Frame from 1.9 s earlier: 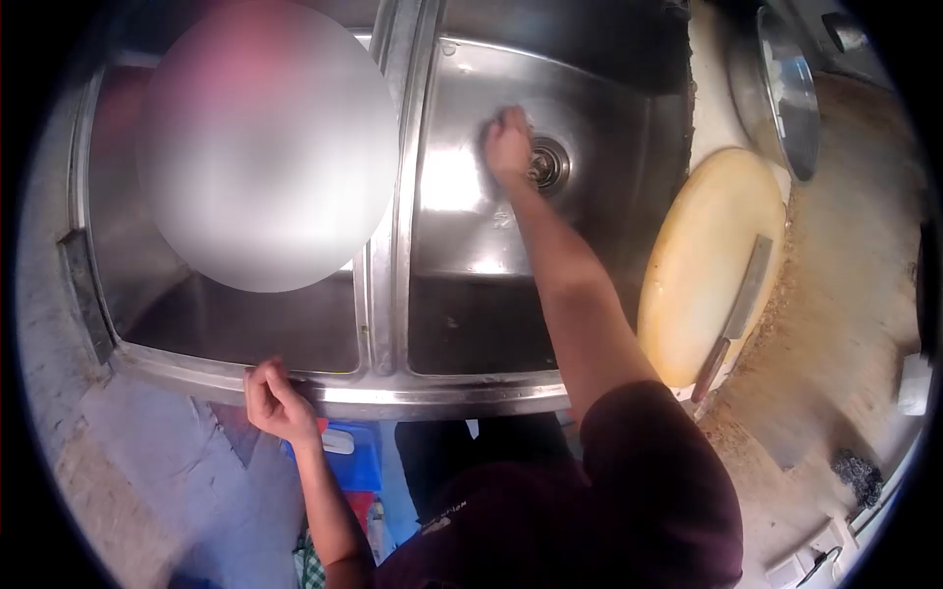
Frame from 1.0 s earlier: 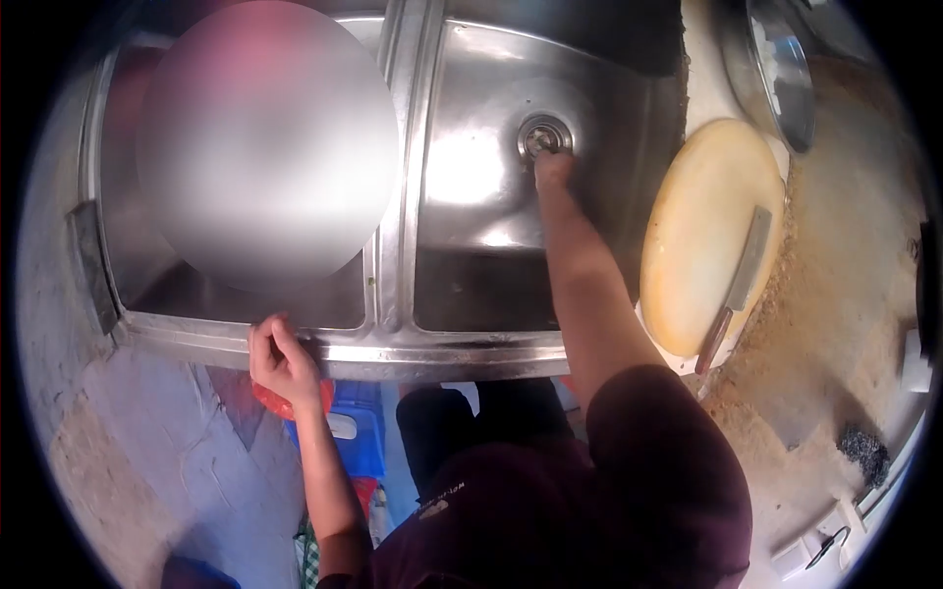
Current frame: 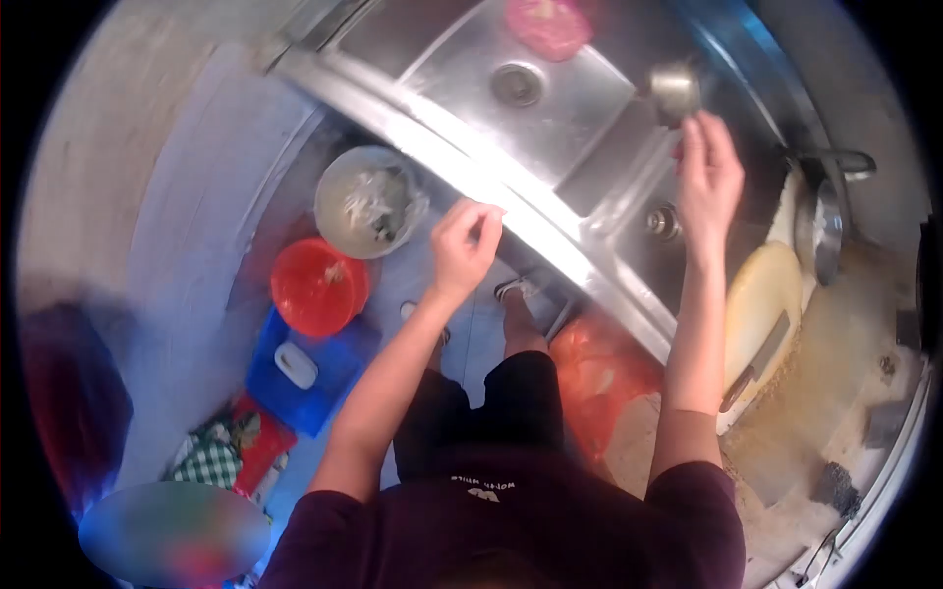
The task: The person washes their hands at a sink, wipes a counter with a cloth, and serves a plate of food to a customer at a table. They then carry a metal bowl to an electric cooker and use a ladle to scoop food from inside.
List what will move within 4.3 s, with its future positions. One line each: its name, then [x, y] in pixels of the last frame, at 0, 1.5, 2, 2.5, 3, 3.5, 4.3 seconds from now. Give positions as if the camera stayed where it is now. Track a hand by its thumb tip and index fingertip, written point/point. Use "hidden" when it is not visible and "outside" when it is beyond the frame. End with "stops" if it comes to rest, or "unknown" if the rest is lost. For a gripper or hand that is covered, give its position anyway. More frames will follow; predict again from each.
metal sink strainer basket: [673, 91] hidden hidden hidden [664, 222] stops
left hand: [493, 212]/[498, 212] [344, 372]/[350, 373] [455, 187]/[462, 184] [777, 173]/[764, 168] [797, 166]/[776, 160] [786, 159]/[781, 179] [694, 188]/[690, 192]
right hand: [687, 126]/[682, 113] [359, 180]/[352, 188] [716, 208]/[705, 207] [671, 221]/[673, 225] [654, 216]/[653, 218] [729, 188]/[729, 181] [691, 184]/[687, 181]

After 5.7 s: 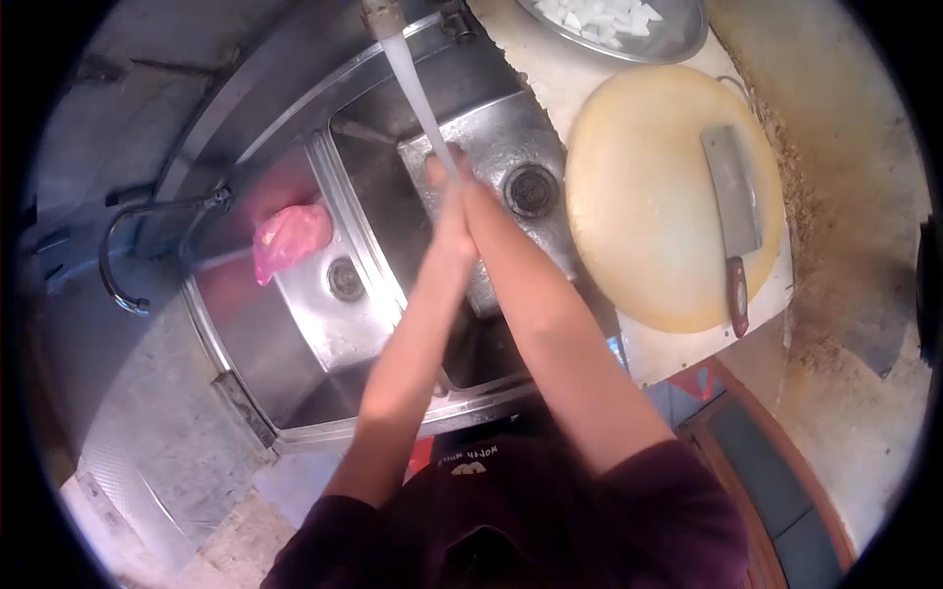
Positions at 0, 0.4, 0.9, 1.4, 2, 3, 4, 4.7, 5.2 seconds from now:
metal faucet handle: [455, 24] [455, 24] [454, 22] [460, 45] [458, 24] hidden hidden hidden hidden
left hand: [467, 169]/[480, 185] [490, 141]/[493, 146] [492, 168]/[506, 167] [445, 236]/[457, 225] [489, 229]/[482, 210] unknown
right hand: [424, 162]/[432, 162] [481, 175]/[485, 165] [447, 29]/[472, 33] [455, 22]/[449, 47] [507, 356]/[504, 328] [543, 516]/[537, 512] [590, 576]/[586, 574] outside outside

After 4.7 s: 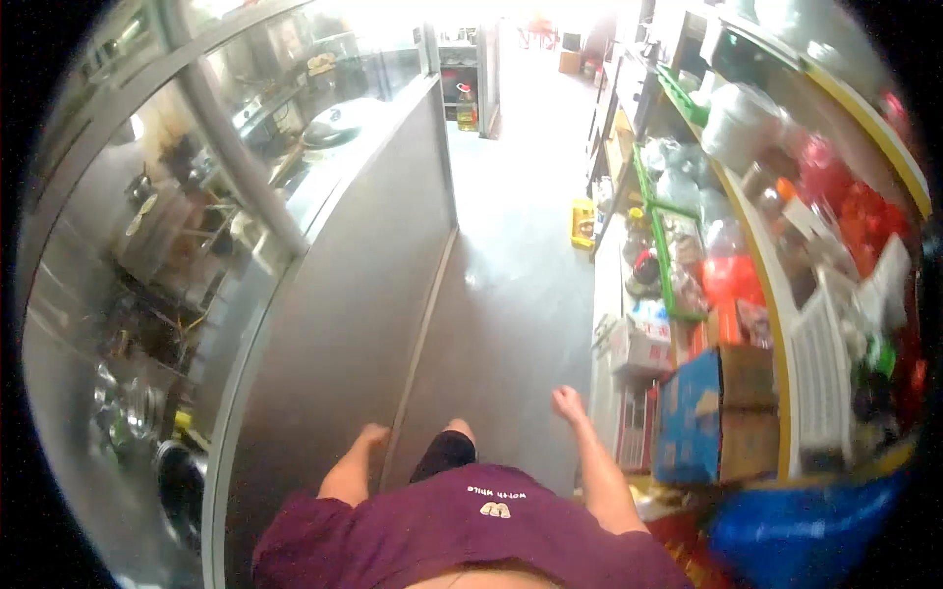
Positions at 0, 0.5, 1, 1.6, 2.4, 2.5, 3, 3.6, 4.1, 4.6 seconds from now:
crumpled off-white cloth: hidden hidden hidden hidden [439, 34] [439, 34] [439, 34] [441, 35] [418, 40] [403, 33]
left hand: [389, 434]/[386, 437] [454, 226]/[451, 232] [470, 184]/[468, 192] [479, 89]/[478, 93] [420, 117]/[421, 122] [414, 111]/[415, 116] [394, 76]/[394, 79] [390, 72]/[390, 75] [375, 68]/[374, 71] [383, 49]/[380, 49]
right hand: [556, 392]/[557, 396] [577, 340]/[575, 348] [576, 173]/[575, 176] [561, 149]/[560, 153] [439, 60]/[438, 62] [432, 62]/[431, 65] [423, 47]/[422, 45] [439, 35]/[440, 35] [418, 38]/[420, 37] [403, 31]/[403, 32]

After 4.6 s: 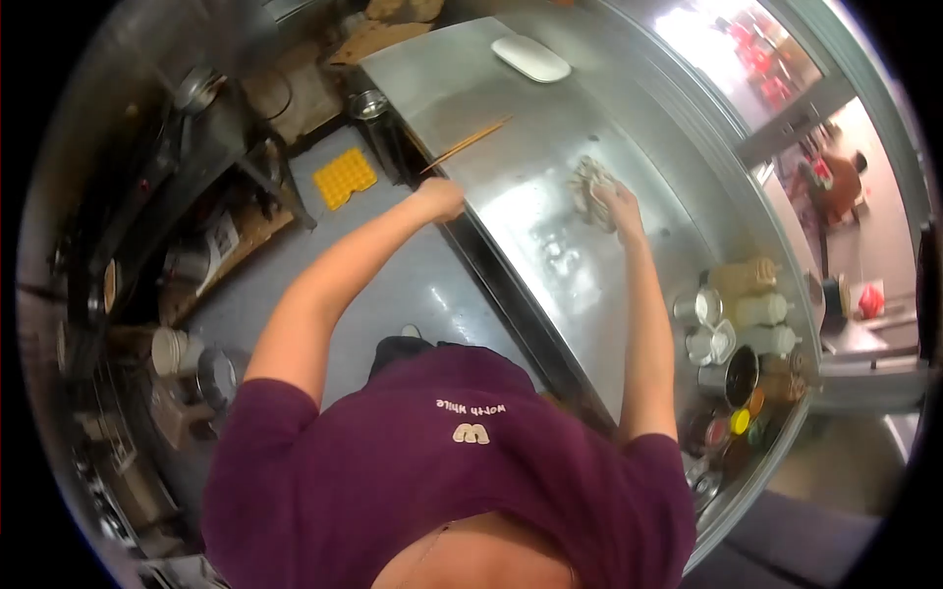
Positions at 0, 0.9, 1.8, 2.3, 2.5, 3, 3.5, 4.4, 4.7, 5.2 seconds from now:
crumpled off-white cloth: [592, 193] [389, 202] [413, 277] [407, 152] [437, 105] [664, 307] [560, 210] [625, 171] [662, 210] [715, 260]
left hand: [458, 209]/[452, 200] [456, 96]/[464, 98] [302, 41]/[313, 31] [404, 144]/[423, 142] [450, 127]/[438, 114] [637, 313]/[666, 289] [576, 179]/[605, 186] [622, 180]/[633, 156] [629, 210]/[617, 175] [527, 222]/[514, 203]
right hand: [599, 189]/[600, 180] [425, 235]/[408, 193] [410, 255]/[391, 262] [426, 171]/[437, 146] [473, 148]/[488, 133] [541, 144]/[545, 143] [581, 61]/[568, 57] [631, 176]/[599, 168] [654, 207]/[660, 192] [704, 239]/[708, 236]

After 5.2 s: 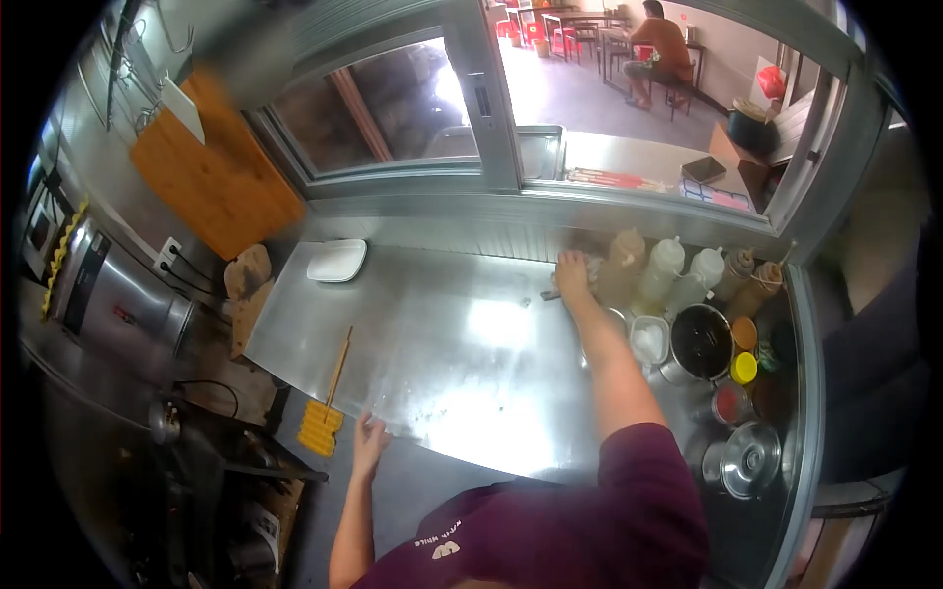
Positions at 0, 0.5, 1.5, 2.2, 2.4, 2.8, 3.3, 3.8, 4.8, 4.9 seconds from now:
stainless steel bowl: hidden hidden hidden hidden hidden hidden [294, 398] [287, 429] [274, 480] [267, 471]
metal spoon: hidden hidden hidden hidden hidden hidden [304, 401] [300, 434] [295, 376] [291, 377]
left hand: [381, 426]/[370, 414] [365, 423]/[357, 418] [302, 462]/[307, 461] [308, 382]/[308, 382] [305, 380]/[307, 383] [300, 385]/[301, 380] [291, 401]/[287, 399] [284, 445]/[281, 444] [273, 493]/[275, 496] [263, 485]/[263, 487]
right hand: [558, 271]/[562, 263] [547, 273]/[552, 261] [355, 351]/[350, 338] [303, 387]/[297, 348] [303, 386]/[295, 347] [306, 385]/[297, 347] [306, 385]/[301, 348] [295, 443]/[305, 447] [297, 373]/[300, 376] [296, 381]/[295, 385]

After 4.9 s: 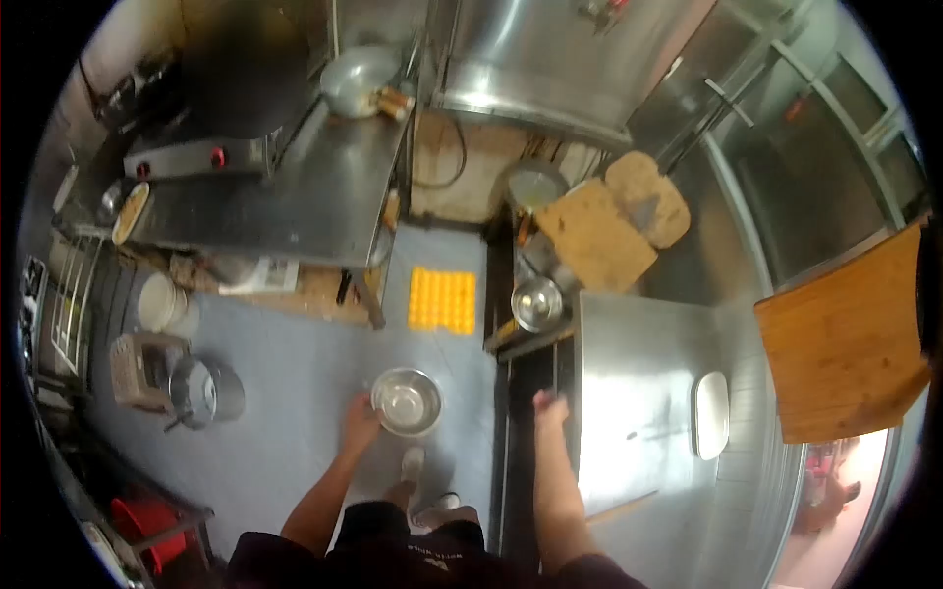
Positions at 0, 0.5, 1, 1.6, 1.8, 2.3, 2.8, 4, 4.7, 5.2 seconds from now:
stainless steel bowl: [405, 402] [555, 283] [585, 100] [587, 81] [584, 79] [584, 83] [583, 87] [539, 113] [322, 73] [328, 44]
left hand: [380, 407]/[371, 394] [520, 277]/[517, 257] [637, 1]/outside outside outside outside outside [475, 103]/[475, 113] [294, 71]/[301, 72] [313, 44]/[316, 39]
right hand: [560, 395]/[552, 392] [586, 311]/[593, 292] [621, 125]/[619, 117] [611, 90]/[611, 90] [612, 92]/[616, 96] [618, 101]/[616, 96] [620, 105]/[616, 101] [585, 128]/[582, 118] [354, 71]/[362, 80] [366, 47]/[366, 52]

